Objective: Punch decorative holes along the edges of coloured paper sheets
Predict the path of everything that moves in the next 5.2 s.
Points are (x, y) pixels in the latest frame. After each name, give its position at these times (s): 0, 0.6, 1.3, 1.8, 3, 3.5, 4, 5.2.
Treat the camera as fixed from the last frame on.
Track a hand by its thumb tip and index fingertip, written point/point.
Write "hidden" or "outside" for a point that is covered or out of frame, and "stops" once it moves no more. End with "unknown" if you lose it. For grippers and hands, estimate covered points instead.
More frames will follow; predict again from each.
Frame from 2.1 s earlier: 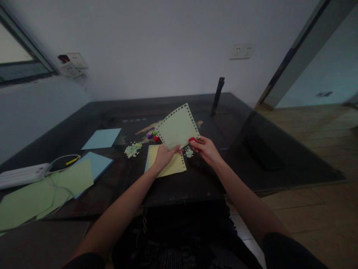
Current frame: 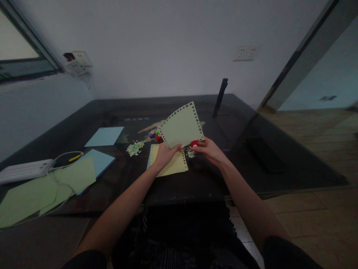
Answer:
light green punched paper sheet: (182, 127) (177, 125) (180, 127) (179, 129) (182, 141) (182, 140) (182, 141) (183, 145)
red craft punch: (195, 144) (195, 145) (202, 144) (204, 144) (197, 147) (196, 148) (197, 148) (200, 146)
left hand: (180, 145)/(181, 147) (179, 143)/(180, 146) (181, 145)/(181, 148) (180, 142)/(177, 136) (184, 148)/(185, 149) (186, 148)/(185, 150) (185, 148)/(185, 150) (182, 145)/(182, 147)
right hand: (192, 148)/(193, 140) (194, 144)/(195, 143) (197, 140)/(200, 143) (197, 140)/(200, 144) (188, 147)/(190, 149) (187, 149)/(188, 150) (189, 148)/(188, 150) (193, 148)/(192, 149)

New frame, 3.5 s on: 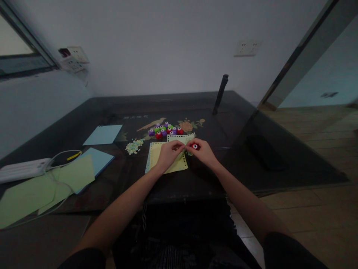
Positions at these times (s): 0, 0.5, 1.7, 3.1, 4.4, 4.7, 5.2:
light green punched paper sheet: (181, 138) (181, 139) (182, 144) (186, 139) (198, 130) (216, 131) (223, 151)
red craft punch: (195, 146) (196, 146) (199, 144) (207, 141) (229, 138) (251, 138) (243, 143)
right hand: (186, 147)/(187, 148) (188, 147)/(187, 148) (192, 146)/(192, 147) (197, 139)/(199, 143) (219, 134)/(220, 140) (238, 135)/(239, 138) (235, 147)/(237, 146)

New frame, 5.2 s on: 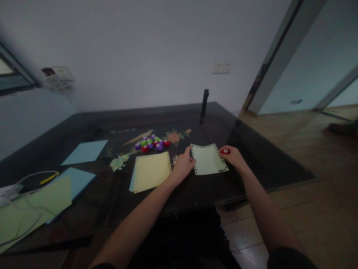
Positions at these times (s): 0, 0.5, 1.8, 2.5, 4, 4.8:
red craft punch: (225, 151) (228, 150) (199, 138) stops
yellow punched paper sheet: (152, 171) (152, 171) (152, 171) (151, 172) (153, 149) (167, 139)
left hand: (195, 162)/(194, 149) (197, 164)/(199, 160) (189, 158)/(194, 154) (147, 168)/(146, 156) (149, 155)/(150, 156) (144, 150)/(145, 149)
right hand: (218, 155)/(220, 153) (223, 151)/(222, 146) (206, 132)/(205, 129) (165, 164)/(165, 154) (169, 149)/(168, 149) (180, 151)/(181, 151)

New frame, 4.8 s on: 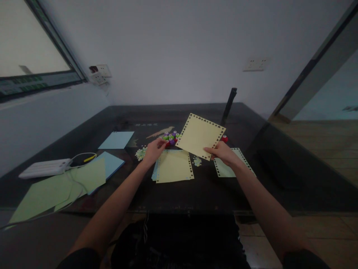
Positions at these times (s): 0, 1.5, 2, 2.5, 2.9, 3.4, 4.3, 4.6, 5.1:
yellow punched paper sheet: (200, 136) (215, 130) (217, 129) (216, 129) (214, 130) (209, 132) stops
red craft punch: (167, 142) (199, 152) (197, 150) (196, 151) stops
left hand: (167, 144)/(168, 143) (199, 151)/(200, 149) (200, 153)/(198, 149) (201, 152)/(199, 150) (201, 153)/(199, 150) (202, 155)/(199, 152) (202, 154)/(200, 155) stops
right hand: (203, 150)/(204, 150) (210, 144)/(209, 145) (209, 147)/(208, 145) (208, 147)/(207, 146) (207, 148)/(206, 148) (204, 150)/(204, 149) stops

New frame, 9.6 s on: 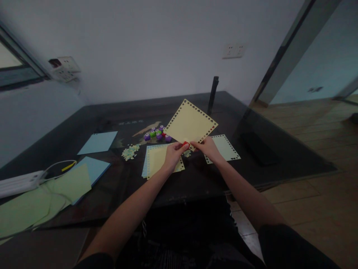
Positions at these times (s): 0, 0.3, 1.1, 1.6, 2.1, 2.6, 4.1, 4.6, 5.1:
yellow punched paper sheet: (190, 123) (190, 123) (197, 120) (199, 119) (198, 119) (198, 118) (234, 123) (232, 124) (219, 133)
red craft punch: (185, 143) (185, 144) (188, 146) (186, 147) (184, 146) (187, 145) (198, 127) hidden hidden
left hand: (190, 145)/(189, 146) (190, 145)/(190, 145) (192, 149)/(190, 142) (186, 153)/(189, 140) (184, 152)/(189, 142) (181, 150)/(191, 143) (202, 125)/(201, 128) unknown
right hand: (191, 143)/(191, 144) (191, 142)/(191, 143) (195, 138)/(196, 141) (196, 135)/(197, 139) (197, 135)/(197, 139) (196, 135)/(196, 139) (239, 136)/(239, 132) (239, 136)/(238, 135) (230, 140)/(230, 140)

